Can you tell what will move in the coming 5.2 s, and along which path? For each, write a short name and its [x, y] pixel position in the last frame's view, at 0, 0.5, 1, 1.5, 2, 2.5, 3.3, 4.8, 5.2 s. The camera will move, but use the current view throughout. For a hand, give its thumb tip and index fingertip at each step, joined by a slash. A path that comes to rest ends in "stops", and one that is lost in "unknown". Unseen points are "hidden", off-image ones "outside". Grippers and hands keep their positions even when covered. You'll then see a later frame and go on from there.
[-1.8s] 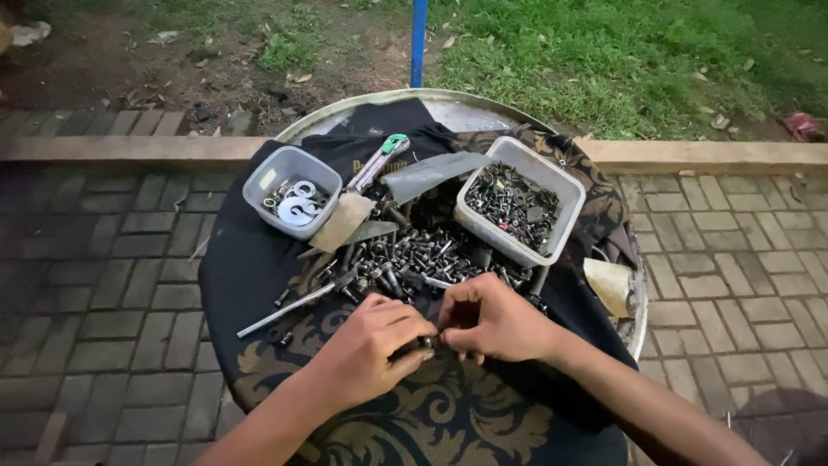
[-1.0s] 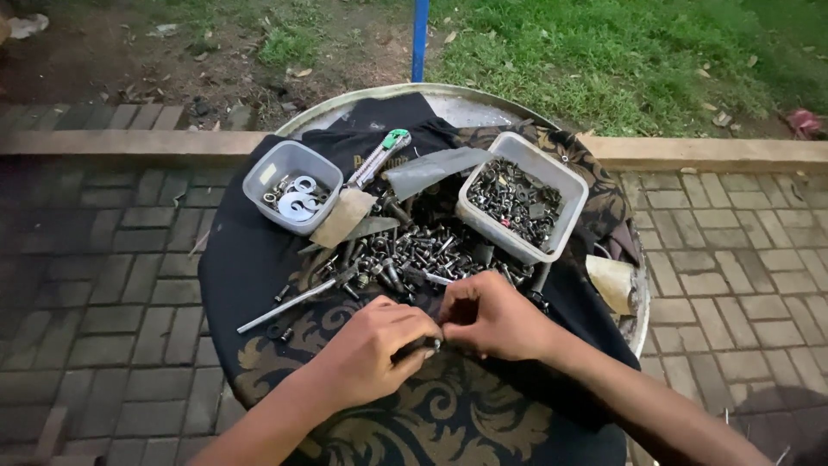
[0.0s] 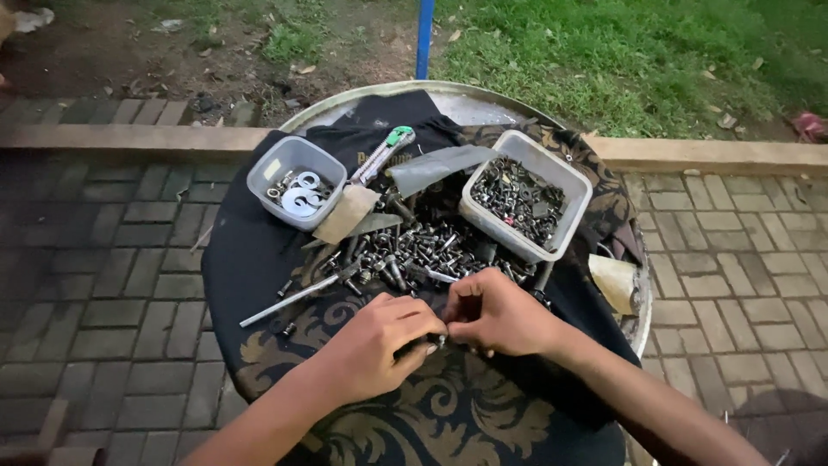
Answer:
small dark piece of sandpaper: [453, 340] [455, 338] [453, 345] [453, 351] [453, 353] [455, 348] [454, 337] [452, 324] [455, 303]
right hand: [443, 333]/[454, 334] [446, 325]/[462, 333] [444, 335]/[460, 337] [444, 347]/[462, 344] [453, 355]/[471, 351] [453, 349]/[458, 349] [452, 343]/[461, 343] [450, 335]/[458, 339] [454, 311]/[451, 302]

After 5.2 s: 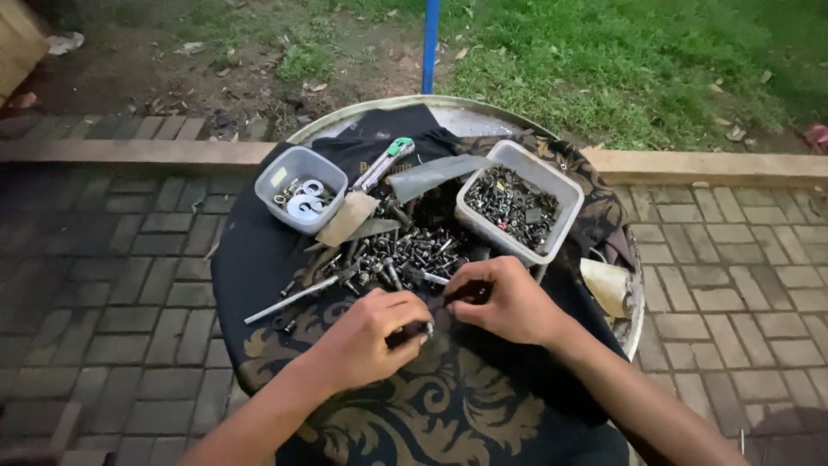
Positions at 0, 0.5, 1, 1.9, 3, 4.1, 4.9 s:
dark bolt with shiny head: [419, 329] [421, 324] [435, 317] [436, 321] [431, 322] [425, 325] [422, 326]
small dark piece of sandpaper: [448, 302] [445, 315] [444, 312] [443, 322] [446, 325] [443, 321] [441, 316]
left hand: [426, 338]/[433, 322] [425, 336]/[430, 319] [439, 320]/[433, 311] [429, 325]/[434, 313] [431, 334]/[429, 324] [422, 344]/[423, 325] [425, 344]/[424, 323]
right hand: [447, 309]/[444, 300] [446, 318]/[448, 319] [438, 320]/[448, 325] [446, 333]/[449, 319] [437, 344]/[435, 323] [440, 329]/[433, 311] [436, 321]/[432, 317]

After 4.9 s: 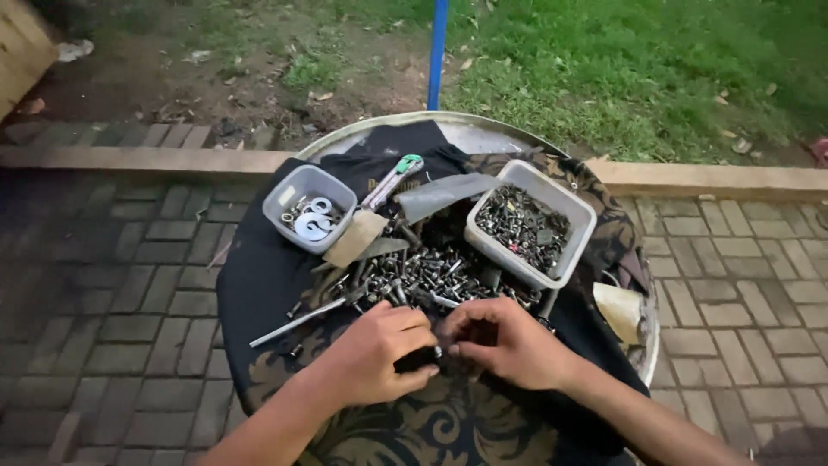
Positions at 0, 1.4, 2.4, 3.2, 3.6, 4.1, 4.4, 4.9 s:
small dark piece of sandpaper: [452, 343] [445, 330] [446, 329] [446, 329] [453, 320] [451, 318] [446, 327] [448, 334]
left hand: [434, 372]/[433, 349] [432, 360]/[426, 342] [434, 360]/[426, 346] [434, 362]/[429, 342] [435, 362]/[424, 346] [422, 358]/[419, 343] [428, 365]/[422, 345] [427, 354]/[423, 345]
right hand: [446, 349]/[442, 345] [445, 340]/[442, 342] [444, 341]/[441, 341] [448, 343]/[443, 343] [447, 324]/[448, 325] [449, 319]/[447, 319] [445, 339]/[444, 330] [450, 345]/[444, 341]

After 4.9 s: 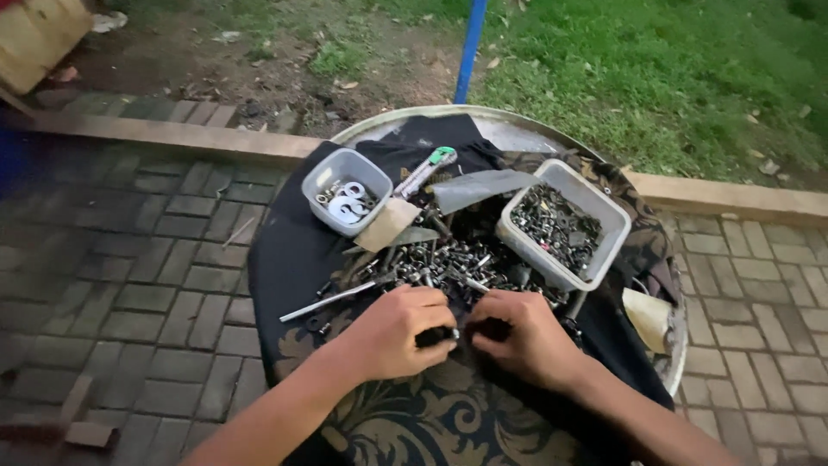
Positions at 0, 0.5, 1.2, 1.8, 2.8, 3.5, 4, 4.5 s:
small dark piece of sandpaper: [475, 326] [467, 344] [468, 339] [465, 338] [466, 328] [469, 326] [475, 328] [478, 328]
right hand: [476, 337]/[470, 332] [455, 356]/[464, 347] [466, 358]/[464, 349] [466, 358]/[465, 350] [484, 338]/[462, 334] [473, 348]/[467, 349] [490, 315]/[478, 313] [478, 337]/[479, 317]

